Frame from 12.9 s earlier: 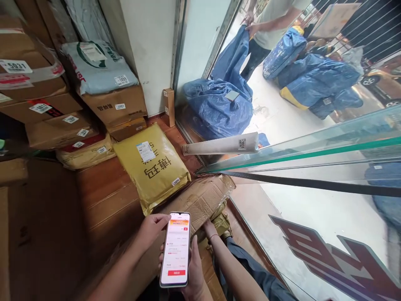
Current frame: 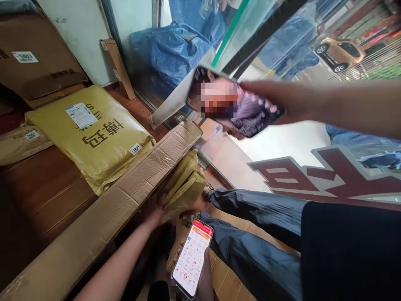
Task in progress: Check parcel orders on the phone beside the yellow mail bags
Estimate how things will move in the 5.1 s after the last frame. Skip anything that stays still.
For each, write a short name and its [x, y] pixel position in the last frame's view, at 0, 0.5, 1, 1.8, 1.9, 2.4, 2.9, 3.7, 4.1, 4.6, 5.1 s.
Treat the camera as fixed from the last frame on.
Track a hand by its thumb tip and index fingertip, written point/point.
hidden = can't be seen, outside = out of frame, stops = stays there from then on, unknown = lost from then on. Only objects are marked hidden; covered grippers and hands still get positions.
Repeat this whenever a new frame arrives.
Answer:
smartphone: [192, 258] [196, 276] [196, 276] [202, 258] [201, 250] [201, 256] [201, 274] [197, 271] [195, 263] [193, 259] [193, 258]
left hand: [159, 209]/[165, 195] [181, 228]/[183, 222] unknown
right hand: [212, 244]/[197, 235] [212, 261]/[189, 254] [215, 263]/[186, 257] [216, 260]/[200, 246] [212, 252]/[199, 240] [211, 255]/[202, 245] [215, 261]/[204, 257] [210, 259]/[199, 260] [205, 262]/[197, 253] [201, 267]/[196, 252] [199, 265]/[194, 252]

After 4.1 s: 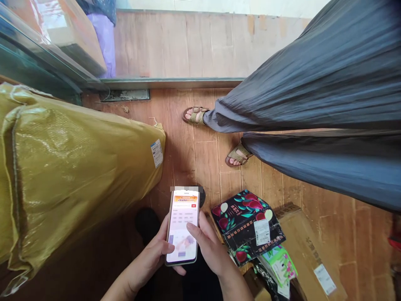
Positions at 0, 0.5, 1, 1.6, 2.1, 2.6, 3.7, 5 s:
smartphone: [183, 226] [180, 222] [181, 220] [180, 217] [180, 217] [181, 217] [186, 218] [182, 217]
left hand: [173, 245]/[178, 208] [173, 251]/[167, 204] [169, 245]/[170, 202] [174, 234]/[173, 203] [172, 241]/[173, 202] [173, 248]/[170, 200] [170, 248]/[180, 202] [168, 242]/[173, 201]
right hand: [188, 220]/[183, 210] [187, 229]/[180, 211] [187, 227]/[180, 209] [185, 237]/[179, 210] [181, 235]/[180, 209] [186, 222]/[182, 206] [203, 202]/[188, 212] [188, 236]/[182, 210]

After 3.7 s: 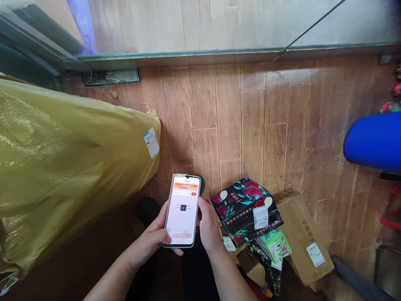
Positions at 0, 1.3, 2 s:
right hand: [200, 195]/[185, 205] [185, 230]/[179, 203] [189, 202]/[178, 204]

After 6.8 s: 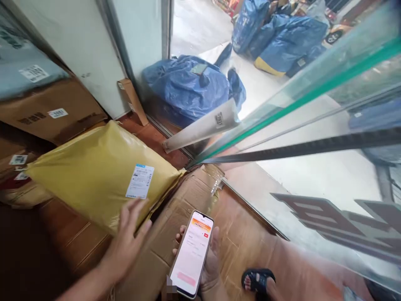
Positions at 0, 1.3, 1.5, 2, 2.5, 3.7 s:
smartphone: [192, 253] outside outside outside outside outside
left hand: [145, 216]/[143, 199] [264, 300]/[256, 294] [247, 296]/[242, 294] [192, 248]/[174, 238] [197, 241]/[181, 229] outside/[229, 291]
right hand: [216, 227]/[189, 225] outside/[251, 299] outside/[240, 299] outside outside [244, 294]/[232, 285]

